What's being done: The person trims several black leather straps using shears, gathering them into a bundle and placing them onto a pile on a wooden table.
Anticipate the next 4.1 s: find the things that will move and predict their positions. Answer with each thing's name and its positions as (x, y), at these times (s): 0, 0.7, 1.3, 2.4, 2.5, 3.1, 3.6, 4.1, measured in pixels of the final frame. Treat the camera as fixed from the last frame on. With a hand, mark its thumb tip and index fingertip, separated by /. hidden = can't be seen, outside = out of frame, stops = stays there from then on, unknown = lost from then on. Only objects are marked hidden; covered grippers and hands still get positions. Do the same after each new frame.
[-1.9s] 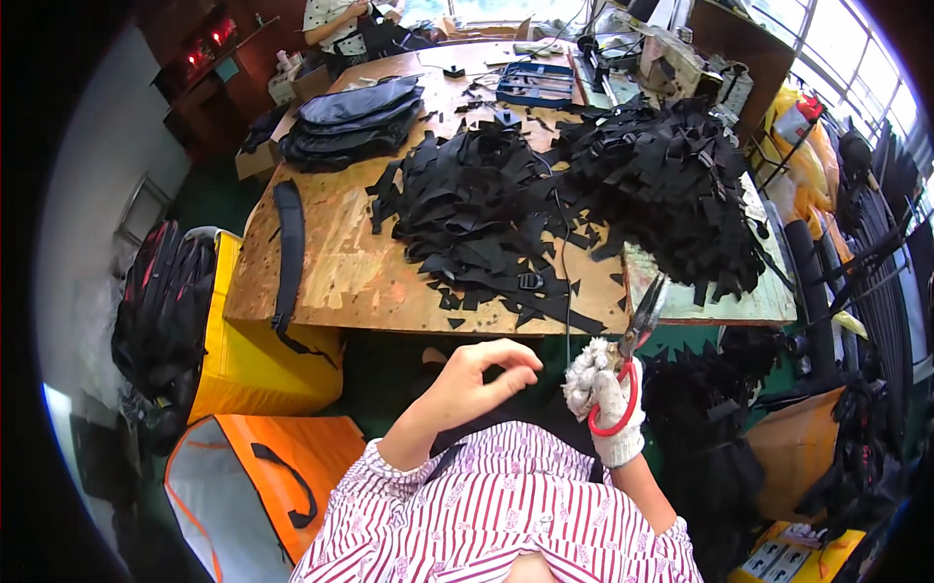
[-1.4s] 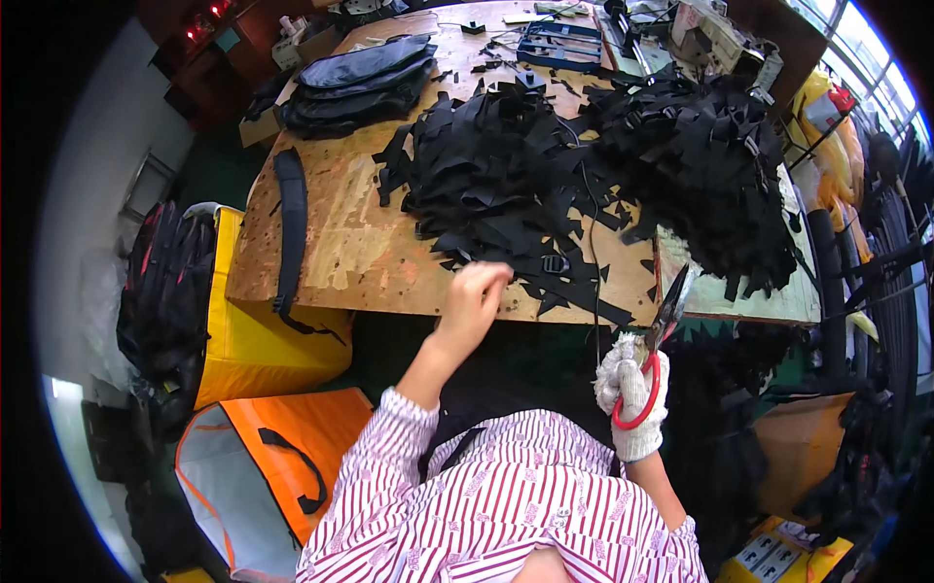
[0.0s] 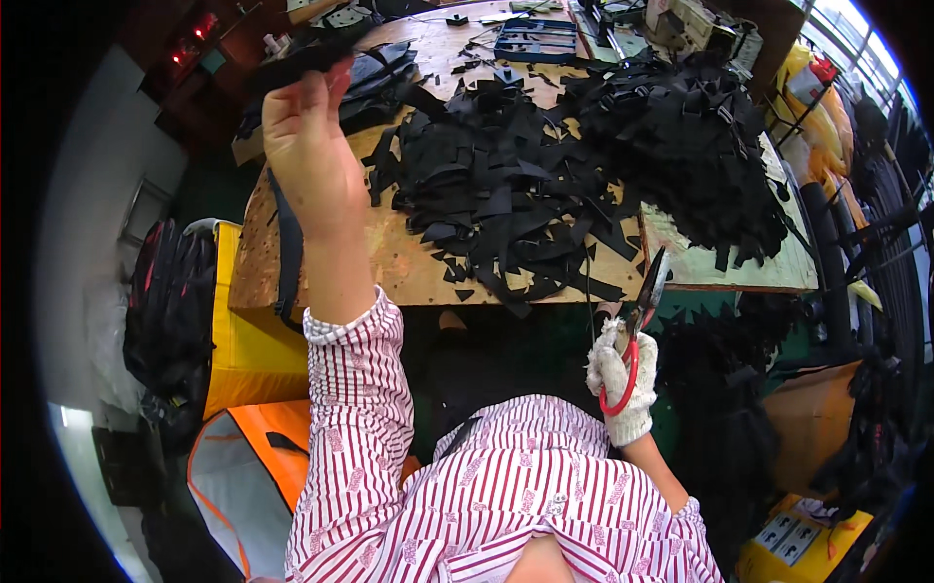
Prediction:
red-handled shears: (638, 319) (568, 334) (566, 336) (591, 325) (595, 326) (588, 327) (554, 328) (553, 324)
bundle of black straps: (309, 61) (526, 296) (537, 313) (500, 233) (504, 233) (439, 256) (452, 287) (496, 318)
left hand: (320, 76)/(322, 83) (518, 275)/(519, 274) (530, 300)/(532, 299) (504, 237)/(489, 218) (503, 238)/(491, 217) (443, 221)/(439, 217) (470, 270)/(477, 282) (514, 305)/(513, 318)
right hand: (598, 349)/(614, 332) (551, 376)/(583, 330) (548, 382)/(580, 339) (569, 360)/(591, 346) (572, 360)/(594, 346) (566, 365)/(589, 349) (544, 372)/(571, 334) (540, 366)/(572, 325)

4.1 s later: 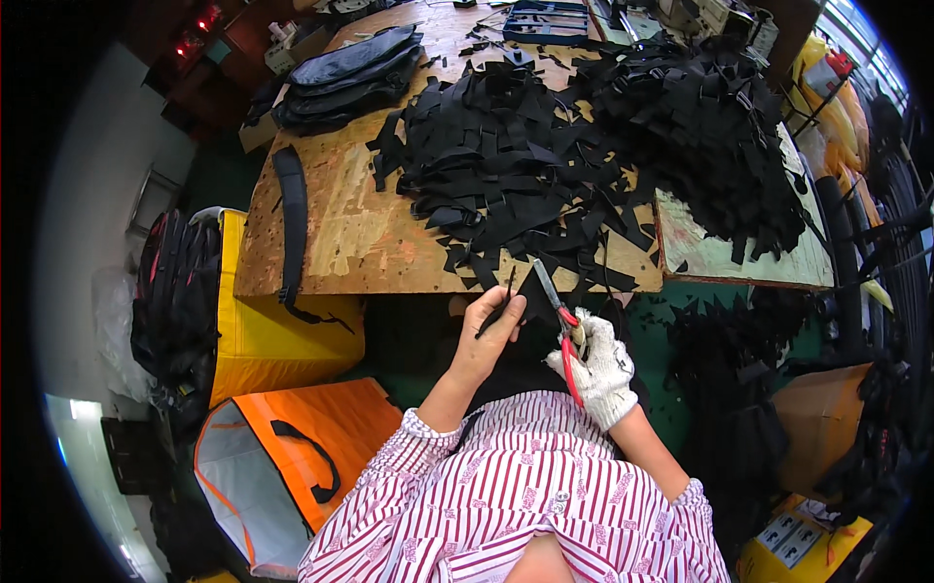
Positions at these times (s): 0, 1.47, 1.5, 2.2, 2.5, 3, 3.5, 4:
red-handled shears: (563, 315) (643, 301) (642, 300) (647, 308) (632, 304) (619, 245) (587, 264) (588, 285)
bundle of black straps: (504, 308) (376, 253) (379, 252) (565, 191) (466, 170) (538, 295) (528, 307) (490, 281)
left hand: (523, 295)/(522, 308) (387, 242)/(384, 225) (397, 237)/(390, 219) (565, 197)/(563, 190) (478, 158)/(481, 152) (542, 298)/(538, 292) (543, 319)/(551, 324) (514, 283)/(512, 276)
right hand: (549, 358)/(583, 316) (620, 327)/(631, 320) (619, 328)/(630, 321) (621, 330)/(638, 327) (606, 330)/(622, 324) (583, 268)/(598, 266) (561, 309)/(584, 278) (567, 328)/(596, 286)

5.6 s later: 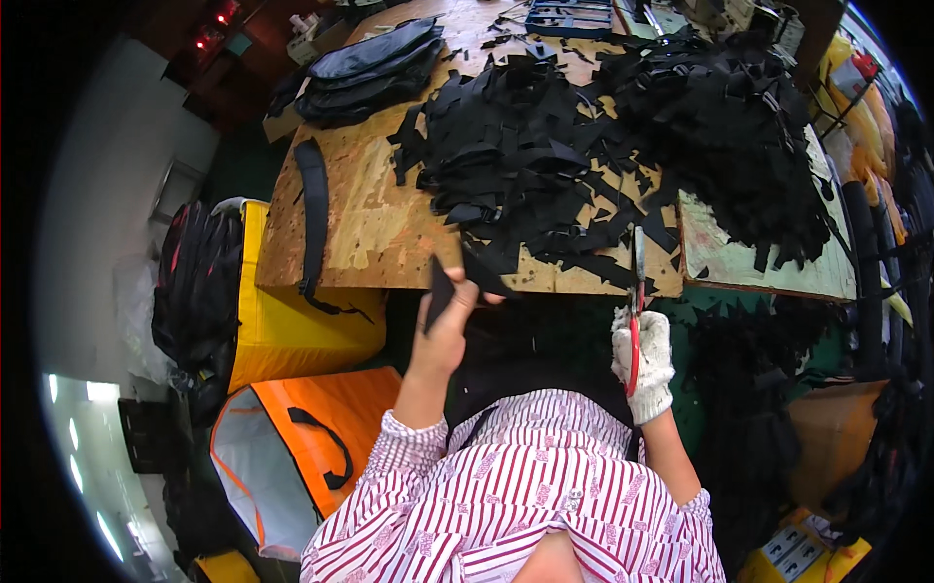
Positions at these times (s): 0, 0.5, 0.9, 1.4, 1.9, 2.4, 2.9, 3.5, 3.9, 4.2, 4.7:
red-handled shears: (639, 299) (616, 305) (617, 306) (606, 308) (609, 311) (585, 318) (579, 317) (574, 323) (577, 321) (574, 320) (644, 305)
bundle of black straps: (452, 284) (445, 267) (491, 264) (477, 253) (449, 264) (469, 271) (513, 298) (507, 304) (517, 303) (521, 318) (473, 283)
left hand: (473, 281)/(473, 265) (444, 269)/(442, 251) (487, 268)/(482, 242) (497, 250)/(479, 210) (486, 264)/(511, 235) (497, 259)/(499, 260) (544, 286)/(541, 298) (538, 293)/(536, 297) (539, 295)/(538, 303) (548, 306)/(544, 313) (491, 271)/(489, 265)
right hand: (614, 327)/(631, 319) (596, 334)/(614, 325) (597, 335)/(615, 328) (586, 339)/(607, 329) (589, 342)/(608, 331) (569, 360)/(597, 325) (566, 358)/(598, 316) (557, 368)/(594, 320) (559, 365)/(592, 325) (560, 363)/(588, 328) (618, 332)/(637, 315)

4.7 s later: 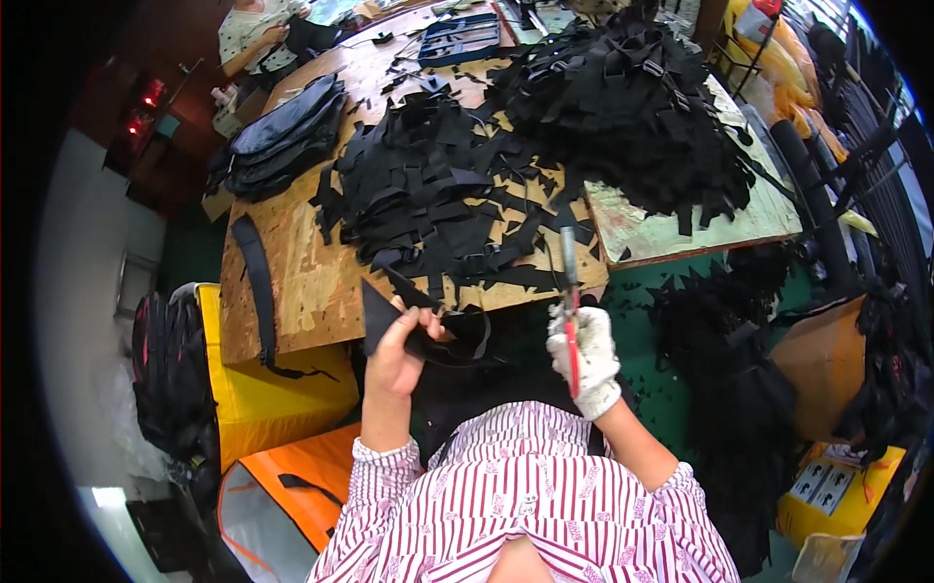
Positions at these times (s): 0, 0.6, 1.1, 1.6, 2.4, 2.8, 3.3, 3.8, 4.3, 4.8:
red-handled shears: (572, 302) (611, 303) (612, 305) (583, 309) (536, 321) (534, 326) (532, 330) (578, 303) (572, 305) (565, 309)
bundle of black straps: (401, 321) (563, 232) (564, 238) (414, 207) (462, 309) (466, 317) (470, 335) (312, 326) (398, 234) (460, 204)
left hand: (414, 306)/(412, 301) (541, 231)/(552, 209) (542, 230)/(545, 221) (432, 204)/(437, 198) (489, 298)/(487, 299) (491, 302)/(484, 303) (492, 326)/(484, 325) (318, 297)/(327, 292) (405, 211)/(400, 201) (446, 184)/(449, 164)
right hand: (553, 334)/(568, 313) (585, 328)/(597, 319) (585, 328)/(598, 321) (561, 343)/(577, 327) (523, 367)/(551, 320) (522, 366)/(546, 327) (525, 368)/(543, 339) (563, 333)/(573, 325) (557, 336)/(570, 329) (550, 336)/(566, 328)

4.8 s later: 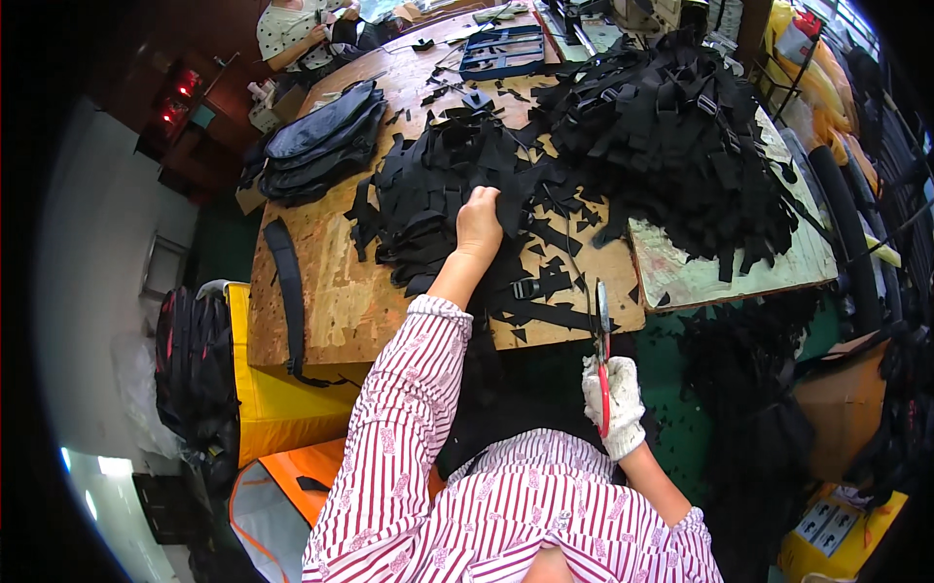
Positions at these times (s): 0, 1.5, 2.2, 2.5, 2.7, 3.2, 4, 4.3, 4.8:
red-handled shears: (603, 347) (547, 354) (577, 339) (605, 352) (595, 349) (595, 348) (589, 348) (576, 311) (562, 326)
bundle of black straps: (505, 227) (484, 353) (481, 361) (409, 344) (337, 325) (360, 309) (389, 303) (482, 360) (500, 374)
left hand: (491, 205)/(496, 186) (518, 335)/(513, 337) (514, 348)/(510, 347) (435, 316)/(434, 308) (335, 296)/(350, 308) (381, 286)/(375, 284) (418, 290)/(414, 286) (499, 353)/(494, 337) (529, 374)/(537, 354)
right hand: (585, 373)/(601, 366) (538, 392)/(577, 356) (564, 377)/(591, 358) (583, 385)/(600, 371) (576, 386)/(595, 369) (574, 384)/(591, 367) (567, 385)/(586, 367) (543, 356)/(568, 335) (541, 359)/(568, 329)

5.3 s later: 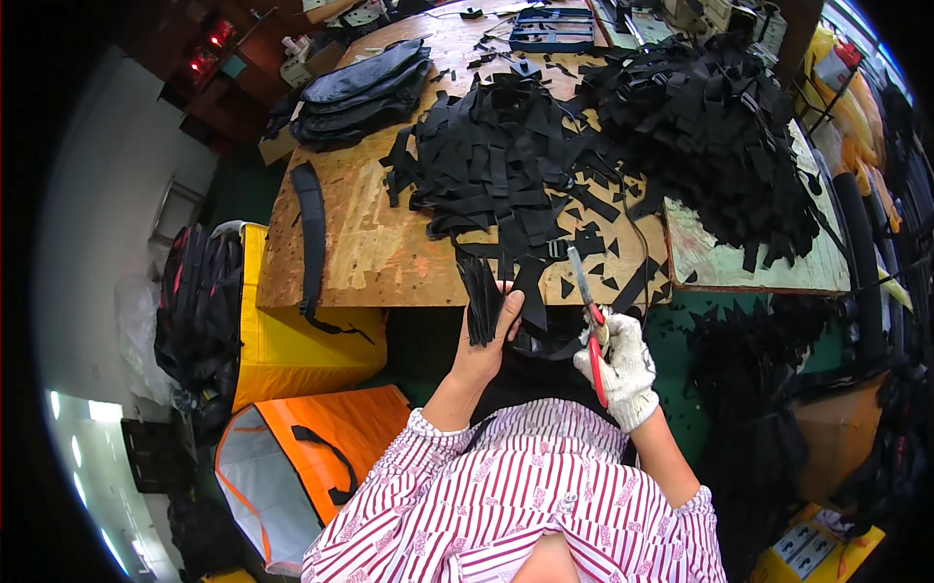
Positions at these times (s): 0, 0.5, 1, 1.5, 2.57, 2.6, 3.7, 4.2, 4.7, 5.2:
red-handled shears: (593, 313) (569, 334) (572, 334) (576, 330) (592, 295) (593, 295) (564, 303) (563, 317) (572, 316) (594, 309)
bundle of black straps: (486, 302) (499, 312) (510, 319) (517, 329) (490, 284) (491, 284) (491, 289) (426, 277) (409, 275) (412, 280)
left hand: (518, 290)/(514, 287) (530, 298)/(524, 296) (526, 301)/(522, 304) (533, 322)/(528, 302) (521, 271)/(524, 275) (522, 271)/(524, 274) (522, 275)/(524, 277) (444, 249)/(458, 256) (427, 251)/(438, 258) (451, 277)/(448, 257)
right hand: (582, 353)/(600, 324) (558, 376)/(590, 327) (559, 375)/(587, 338) (562, 370)/(586, 343) (553, 328)/(577, 303) (552, 329)/(576, 304) (544, 331)/(565, 306) (545, 348)/(565, 321) (552, 346)/(572, 322) (568, 336)/(586, 324)

